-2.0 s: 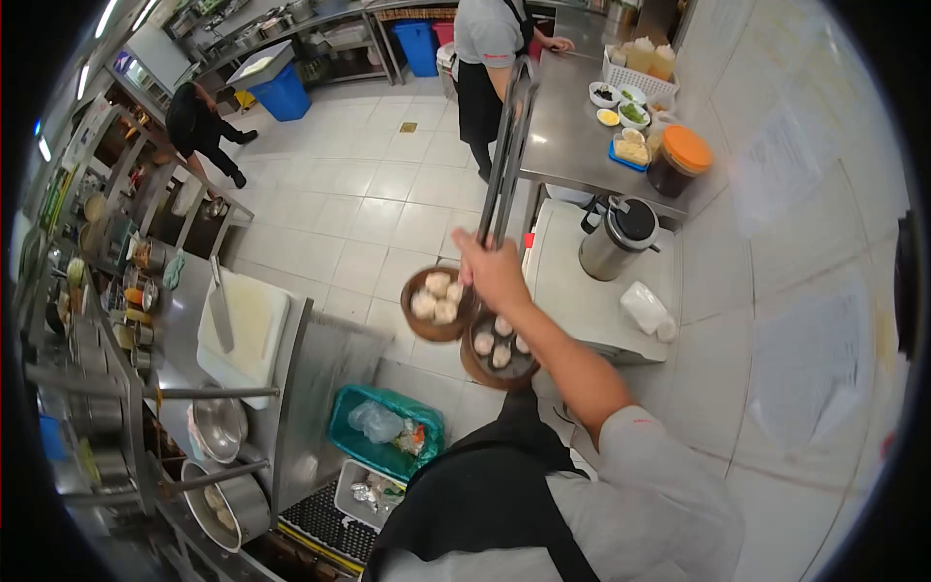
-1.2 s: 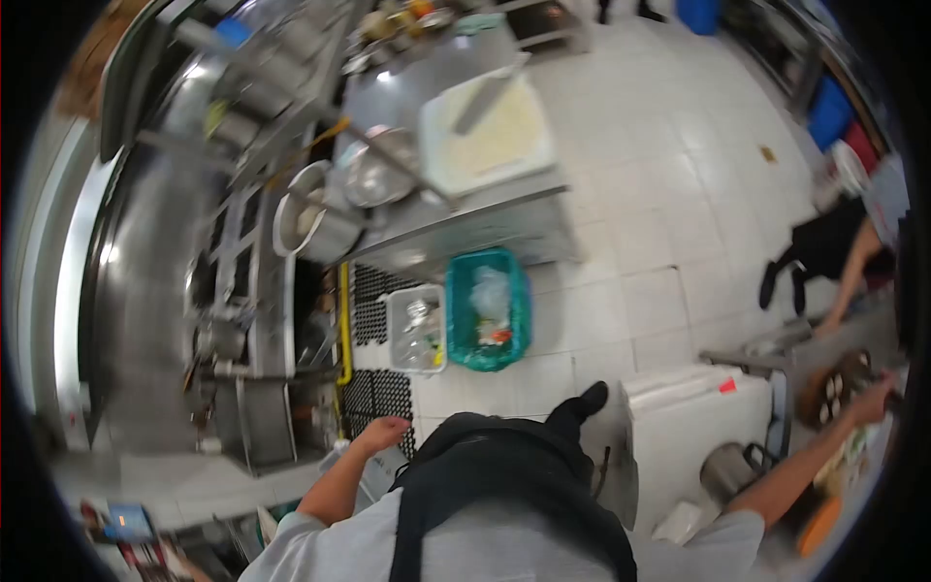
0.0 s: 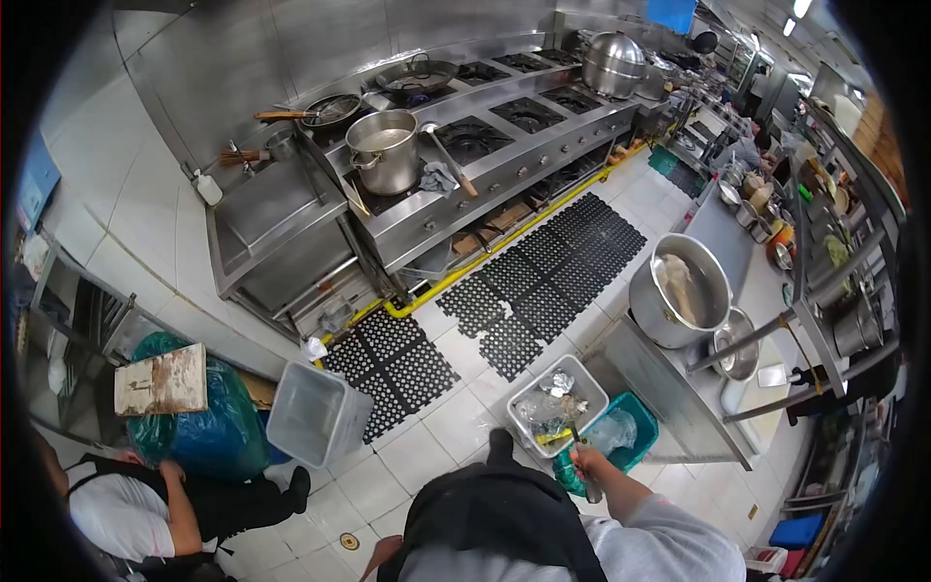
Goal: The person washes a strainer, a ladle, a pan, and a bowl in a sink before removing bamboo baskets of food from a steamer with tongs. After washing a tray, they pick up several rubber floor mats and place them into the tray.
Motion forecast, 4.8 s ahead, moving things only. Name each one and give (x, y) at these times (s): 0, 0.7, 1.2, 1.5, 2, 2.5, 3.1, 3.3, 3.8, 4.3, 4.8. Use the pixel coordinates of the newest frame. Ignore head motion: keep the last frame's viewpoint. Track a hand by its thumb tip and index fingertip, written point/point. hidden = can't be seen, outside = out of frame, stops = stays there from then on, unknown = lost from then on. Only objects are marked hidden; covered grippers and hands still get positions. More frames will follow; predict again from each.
metal tongs: (582, 457) (537, 361) (548, 351) (545, 339) (588, 233) (572, 120) (682, 129) (726, 123) (775, 156) hidden hidden
left hand: (408, 542)/(409, 537) (369, 401)/(372, 400) (351, 342)/(353, 342) (427, 241)/(430, 245) (513, 181)/(508, 178) (574, 110)/(576, 116) (639, 110)/(639, 111) (632, 128)/(629, 131) (597, 151)/(592, 156) (620, 140)/(616, 146) (586, 174)/(586, 183)
right hand: (572, 444)/(575, 462) (530, 366)/(535, 378) (539, 346)/(540, 361) (537, 343)/(536, 357) (580, 236)/(578, 247) (584, 139)/(586, 134) (671, 123)/(671, 123) (719, 112)/(720, 111) (771, 153)/(774, 160) (721, 128)/(721, 132) (618, 126)/(615, 135)

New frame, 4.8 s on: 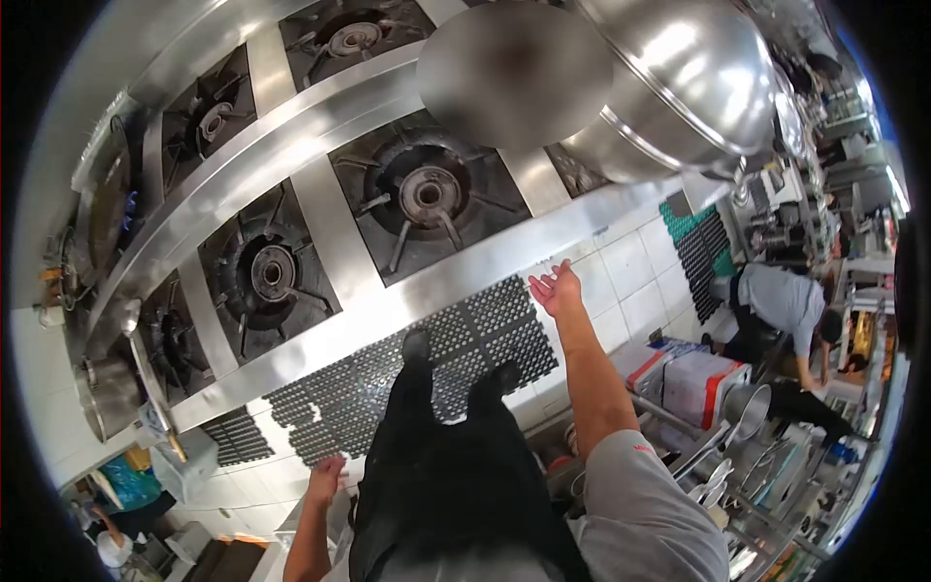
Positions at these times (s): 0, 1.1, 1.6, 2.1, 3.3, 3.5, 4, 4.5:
left hand: (337, 457)/(342, 459) (342, 485)/(348, 484) (343, 480)/(349, 480) (343, 478)/(349, 477) (339, 403)/(343, 397) (344, 418)/(343, 410) (370, 482)/(369, 478) (442, 551)/(444, 538)
right hand: (566, 260)/(551, 267) (557, 241)/(548, 247) (556, 242)/(547, 250) (541, 243)/(537, 250) (509, 447)/(506, 442) (468, 491)/(463, 487) (377, 497)/(372, 493) outside

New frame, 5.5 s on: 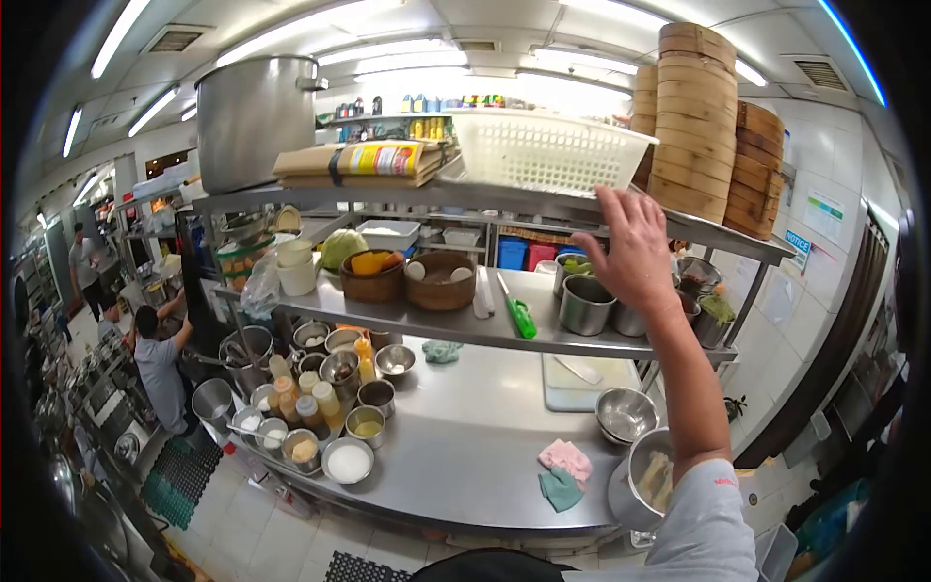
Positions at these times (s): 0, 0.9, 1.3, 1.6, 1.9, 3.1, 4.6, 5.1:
stained metal tray: (531, 199) (531, 199) (531, 199) (531, 199) (531, 199) (531, 199) (388, 548) outside
white plastic basket: (545, 153) (545, 153) (545, 153) (545, 153) (558, 134) (562, 126) hidden hidden
shallow metal tray: (531, 192) (531, 192) (531, 190) (527, 187) (532, 170) (539, 163) hidden hidden
left hand: (397, 547)/(398, 547) (415, 552)/(414, 553) (419, 572)/(418, 571) outside outside (615, 203)/(597, 216) outside outside
right hand: (584, 231)/(607, 188) (648, 199)/(633, 195) (662, 204)/(646, 204) (655, 207)/(647, 205) (663, 188)/(660, 181) (657, 185)/(666, 171) (646, 251)/(662, 226) (636, 363)/(648, 308)

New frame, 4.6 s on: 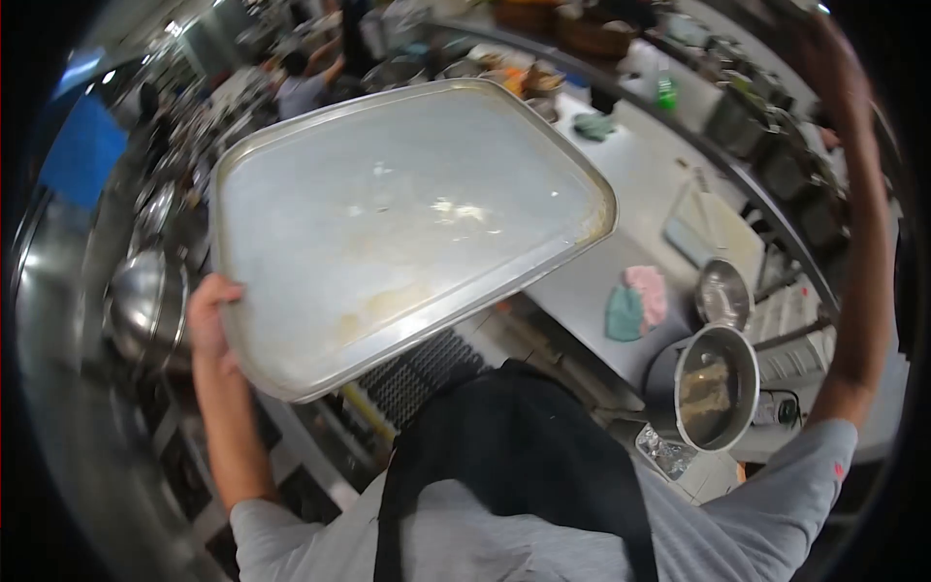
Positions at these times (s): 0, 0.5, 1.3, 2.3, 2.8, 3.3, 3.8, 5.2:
stained metal tray: (407, 230) (380, 283) (367, 320) (404, 402) (488, 472) (605, 581) outside hidden
left hand: (234, 285)/(234, 289) (291, 343)/(304, 317) (285, 376)/(293, 368) (348, 424)/(352, 413) (430, 578)/(419, 557) outside unknown
right hand: (797, 42)/(819, 33) (733, 63)/(759, 19) (416, 376)/(414, 337) (561, 454)/(573, 455) (652, 487)/(654, 488) (661, 447)/(656, 443) (678, 468)/(677, 464) (652, 547)/(653, 541)

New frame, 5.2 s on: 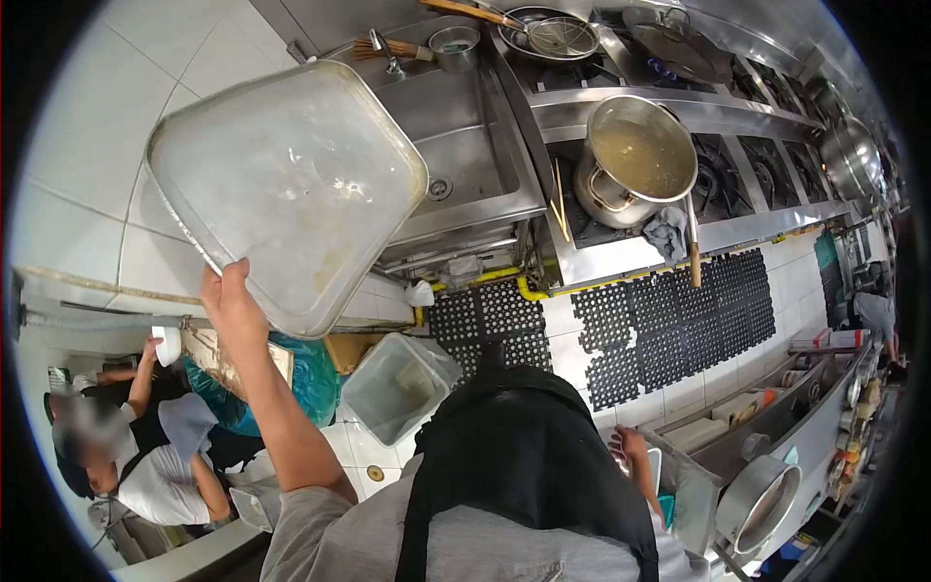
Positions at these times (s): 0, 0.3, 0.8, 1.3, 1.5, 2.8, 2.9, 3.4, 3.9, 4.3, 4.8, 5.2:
stained metal tray: (288, 189) (314, 162) (371, 137) (400, 141) (406, 136) (410, 108) (411, 116) (409, 124) (406, 139) (405, 141) (404, 145) (406, 150)
green scouring pad: (455, 47) (455, 47) (455, 47) (455, 47) (455, 47) (439, 39) (427, 30) (436, 177) (455, 174) (436, 186) (442, 192) (407, 155)
left hand: (238, 264)/(240, 250) (268, 217)/(269, 214) (329, 157)/(332, 159) (374, 155)/(378, 162) (380, 151)/(384, 153) (395, 117)/(384, 113) (390, 122)/(384, 125) (387, 127)/(391, 132) (380, 141)/(382, 144) (381, 142)/(380, 146) (380, 146)/(377, 148) (376, 151)/(373, 151)
right hand: (619, 426)/(615, 429) (619, 403)/(614, 408) (583, 334)/(583, 343) (419, 131)/(427, 133) (409, 97)/(406, 94) (441, 40)/(448, 31) (426, 35)/(436, 24) (436, 175)/(441, 166) (451, 184)/(458, 180) (435, 186)/(438, 179) (442, 197)/(446, 191) (402, 158)/(411, 160)

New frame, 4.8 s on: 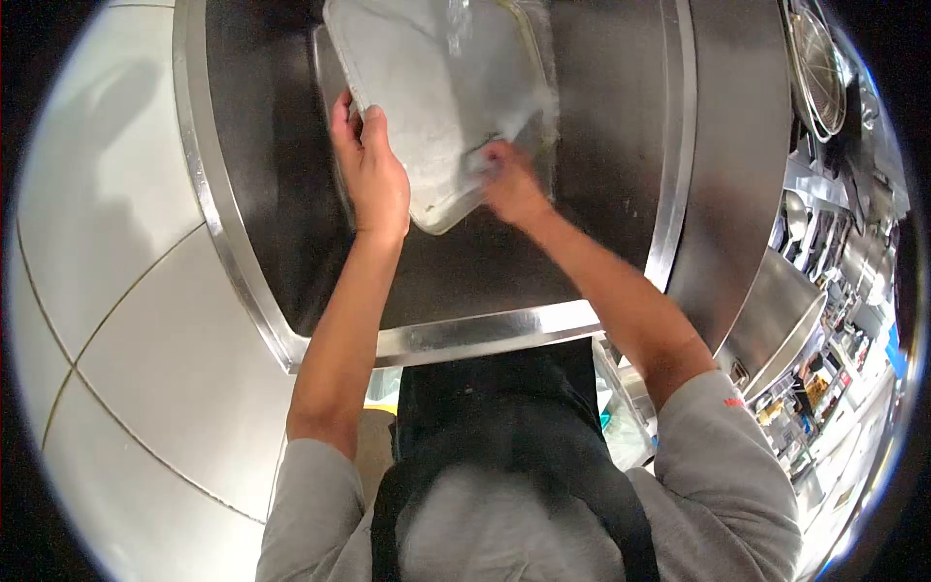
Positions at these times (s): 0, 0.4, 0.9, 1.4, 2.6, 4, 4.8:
stained metal tray: (441, 102) (436, 101) (420, 80) (413, 83) (421, 89) (454, 127) (459, 62)
green scouring pad: (482, 162) (420, 81) (533, 96) (465, 79) (405, 45) hidden hidden
left hand: (373, 107)/(354, 90) (355, 105)/(341, 86) (353, 112)/(331, 91) (344, 117)/(326, 98) (346, 125)/(328, 105) (395, 139)/(389, 108) (286, 168)/(277, 143)
right hand: (483, 176)/(488, 158) (409, 93)/(426, 89) (521, 97)/(540, 87) (450, 92)/(456, 64) (402, 55)/(399, 34) outside (700, 54)/(694, 48)

